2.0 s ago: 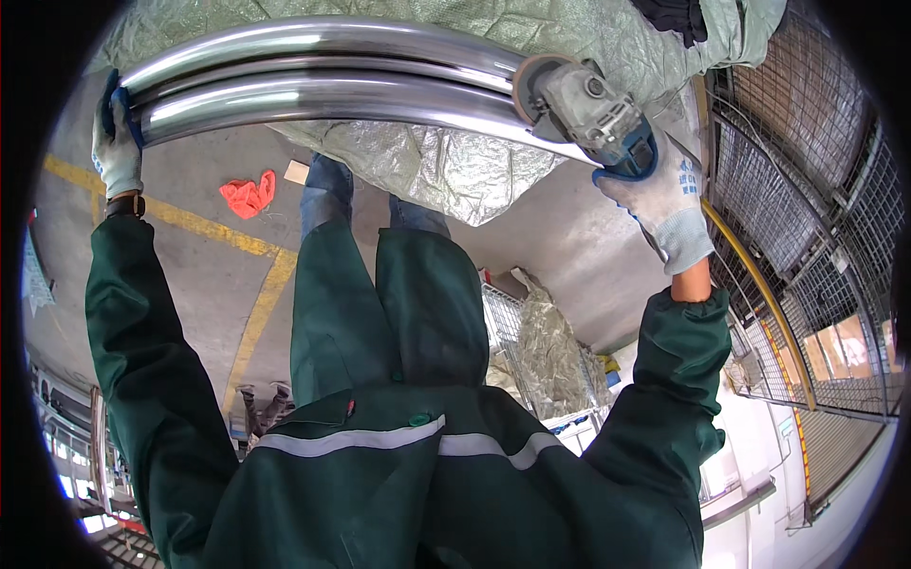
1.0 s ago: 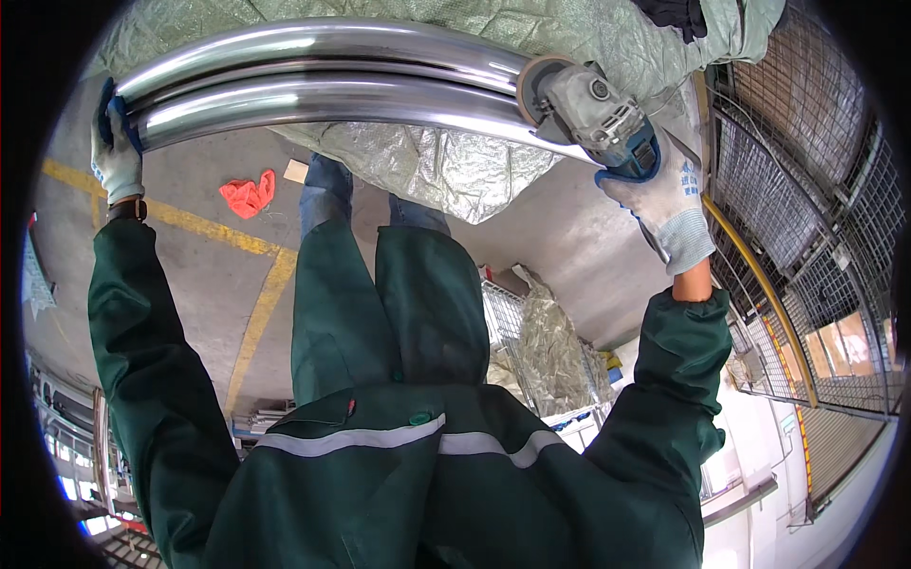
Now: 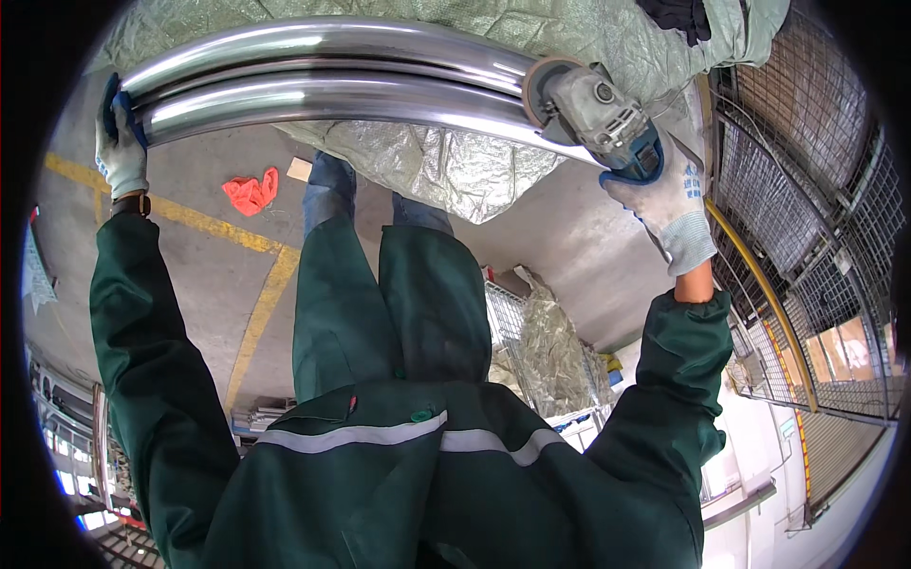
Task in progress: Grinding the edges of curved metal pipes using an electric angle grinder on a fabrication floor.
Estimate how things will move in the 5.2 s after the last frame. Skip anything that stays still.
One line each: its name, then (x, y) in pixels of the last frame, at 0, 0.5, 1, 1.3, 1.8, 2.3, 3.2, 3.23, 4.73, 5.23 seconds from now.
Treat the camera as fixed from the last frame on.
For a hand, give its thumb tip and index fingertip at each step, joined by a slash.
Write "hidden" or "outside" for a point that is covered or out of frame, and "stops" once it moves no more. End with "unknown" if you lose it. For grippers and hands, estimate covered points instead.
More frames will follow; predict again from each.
grey and blue angle grinder: (598, 112) (588, 108) (644, 207) (619, 239) (600, 225) (522, 207) (441, 116) (427, 108) (368, 62) (370, 58)
bundle of curved shiny metal pipes: (401, 74) (411, 73) (457, 76) (457, 76) (433, 68) (392, 69) (326, 86) (317, 83) (269, 108) (269, 110)
left hand: (120, 101)/(118, 83) (117, 107)/(114, 89) (356, 78)/(367, 6) (544, 123)/(560, 71) (135, 101)/(112, 84) (168, 100)/(175, 84) (223, 105)/(227, 87) stops
right hand: (607, 180)/(632, 127) (602, 176)/(625, 121) (623, 253)/(649, 216) (595, 285)/(619, 254) (580, 274)/(606, 238) (497, 267)/(534, 222) (441, 194)/(483, 119) (434, 186)/(474, 109) (395, 135)/(426, 51) (400, 132)/(425, 51)

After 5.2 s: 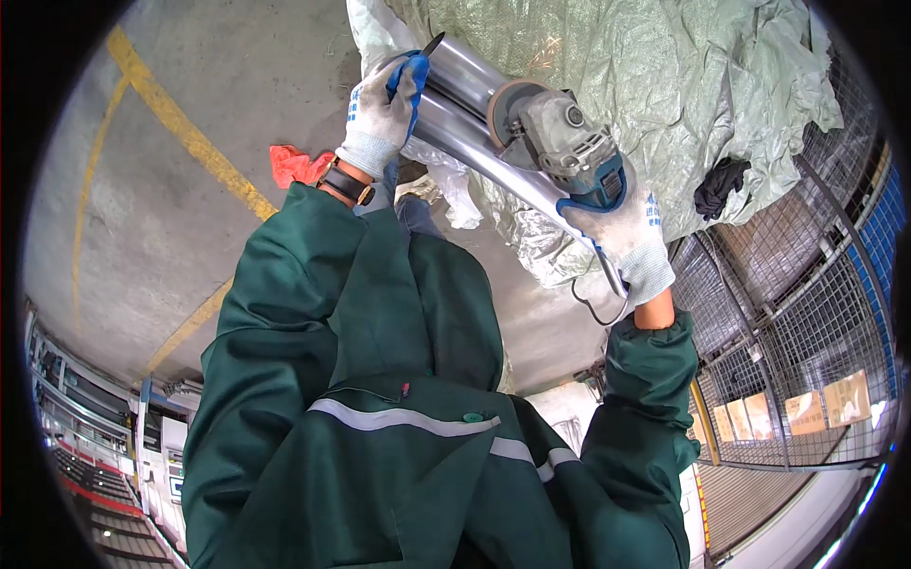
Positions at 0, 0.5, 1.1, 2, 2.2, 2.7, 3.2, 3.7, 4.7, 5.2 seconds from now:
left hand: (414, 75)/(418, 62) (412, 76)/(416, 64) (411, 76)/(416, 63) (415, 73)/(416, 58) (413, 73)/(414, 58) (407, 80)/(412, 62) (400, 80)/(409, 57) (404, 80)/(412, 64) (397, 84)/(409, 62) (406, 76)/(407, 63)

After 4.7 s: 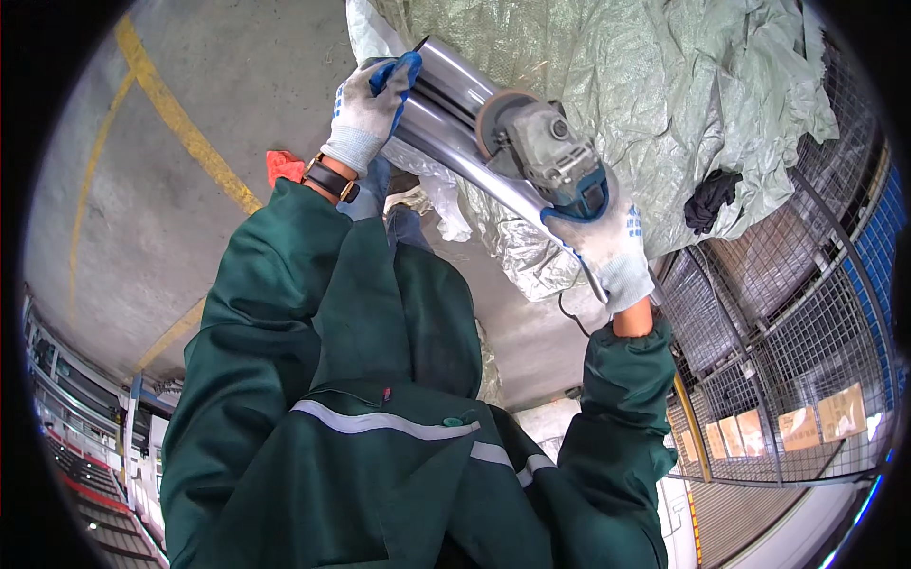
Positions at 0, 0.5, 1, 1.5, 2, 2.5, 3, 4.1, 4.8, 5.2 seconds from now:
grey and blue angle grinder: (549, 151) (547, 159) (553, 168) (548, 159) (552, 164) (550, 159) (548, 154) (544, 162) (578, 194) (588, 261)
bundle of curved shiny metal pipes: (487, 138) (489, 141) (490, 144) (484, 141) (485, 144) (486, 142) (484, 146) (483, 142) (505, 142) (521, 157)
left hand: (391, 93)/(404, 72) (400, 85)/(402, 72) (408, 82)/(408, 74) (400, 78)/(401, 70) (402, 76)/(404, 67) (402, 79)/(406, 72) (396, 86)/(406, 73) (405, 80)/(409, 69) (405, 75)/(403, 56) (432, 87)/(429, 33)

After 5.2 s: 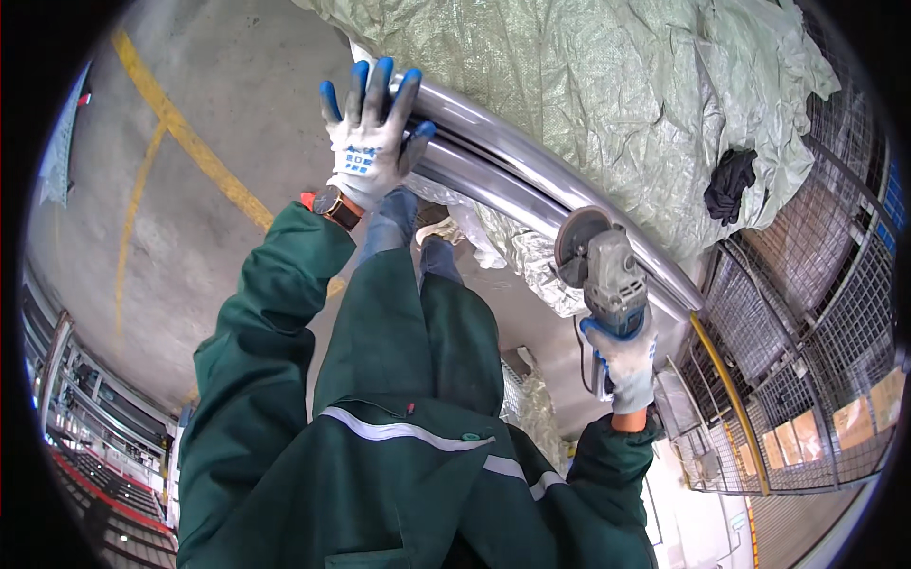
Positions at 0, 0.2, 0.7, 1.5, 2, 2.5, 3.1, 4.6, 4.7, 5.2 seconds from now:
grey and blue angle grinder: (609, 270) (601, 296) (605, 330) (581, 330) (577, 328) (589, 315) (590, 300) (628, 268) (626, 253) (607, 202)
bundle of curved shiny metal pipes: (524, 176) (524, 176) (524, 176) (535, 166) (537, 151) (552, 144) (557, 167) (570, 144) (563, 148) (540, 154)
left hand: (430, 124)/(416, 76) (465, 149)/(467, 91) (515, 194)/(558, 149) (322, 90)/(315, 65) (336, 38)/(333, 30) (367, 20)/(364, 15) (368, 67)/(363, 48) (376, 55)/(374, 49) (380, 61)/(378, 55) (401, 103)/(402, 89)
right hand: (589, 329)/(615, 291) (577, 350)/(603, 314) (574, 370)/(601, 343) (550, 365)/(574, 348) (545, 363)/(564, 345) (556, 348)/(577, 329) (562, 341)/(586, 316) (604, 323)/(639, 283) (608, 308)/(647, 265) (599, 260)/(632, 206)

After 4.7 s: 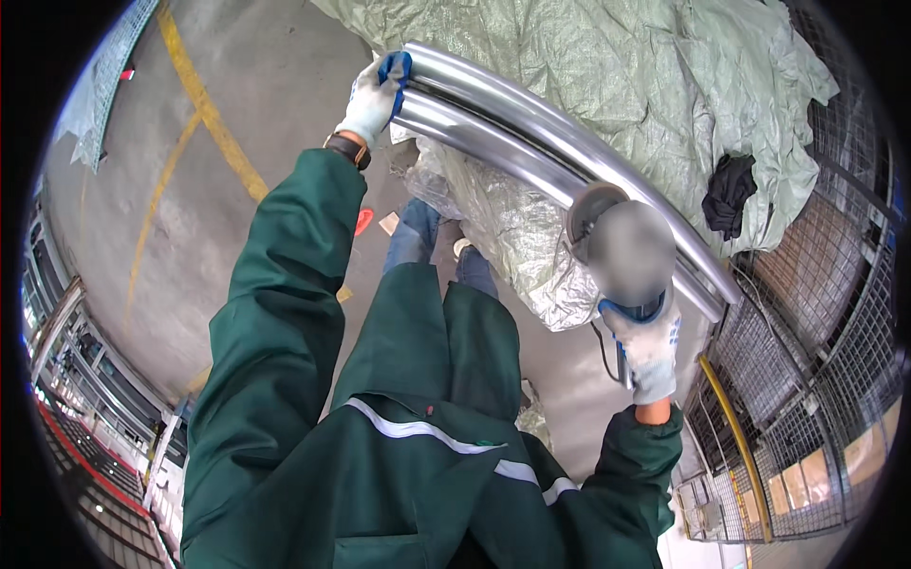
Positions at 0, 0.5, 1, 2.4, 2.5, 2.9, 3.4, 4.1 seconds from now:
grey and blue angle grinder: (626, 252) (606, 198) (586, 154) (590, 157) (581, 151) (581, 157) (574, 152) (576, 147)
bundle of curved shiny metal pipes: (569, 156) (541, 153) (516, 145) (516, 149) (514, 149) (515, 150) stops
left hand: (402, 64)/(400, 60) (417, 103)/(420, 91) (420, 110)/(423, 94) (416, 116)/(418, 104) (415, 116)/(416, 104) (414, 116)/(418, 98) (412, 116)/(417, 93) (417, 104)/(424, 78)
right hand: (608, 307)/(648, 265) (597, 253)/(632, 203) (601, 215)/(625, 162) (598, 212)/(614, 162) (593, 208)/(610, 158) (593, 215)/(614, 161) (589, 212)/(613, 161) (586, 207)/(612, 151)

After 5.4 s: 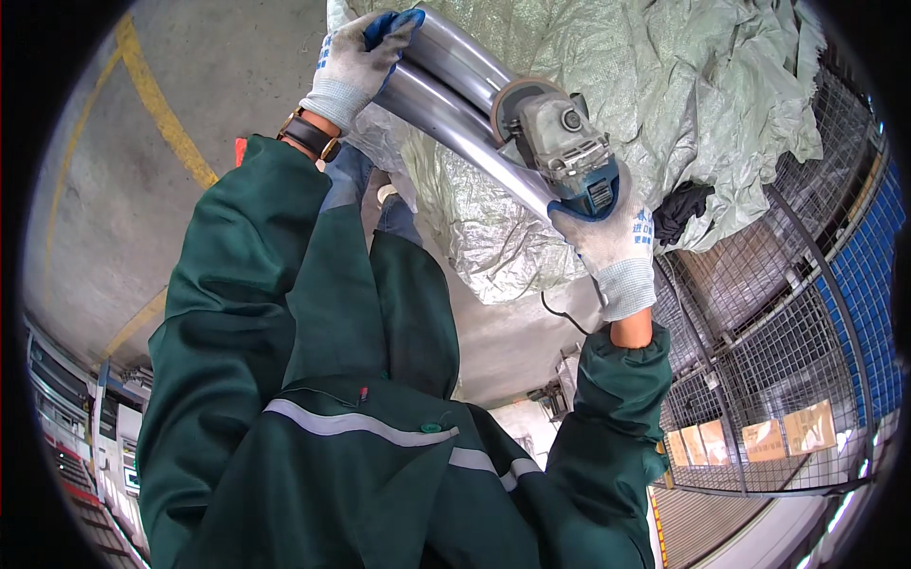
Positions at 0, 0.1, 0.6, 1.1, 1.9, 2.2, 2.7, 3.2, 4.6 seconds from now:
left hand: (388, 50)/(398, 15) (389, 49)/(399, 15) (392, 50)/(403, 20) (381, 55)/(394, 22) (381, 51)/(383, 28) (372, 51)/(384, 27) (371, 51)/(386, 29) (378, 54)/(387, 28) (362, 63)/(373, 38)
right hand: (559, 210)/(599, 158) (554, 207)/(595, 153) (551, 206)/(594, 154) (552, 205)/(589, 152) (557, 213)/(594, 159) (548, 208)/(588, 149) (550, 211)/(592, 156) (552, 215)/(587, 166) (549, 202)/(577, 150)

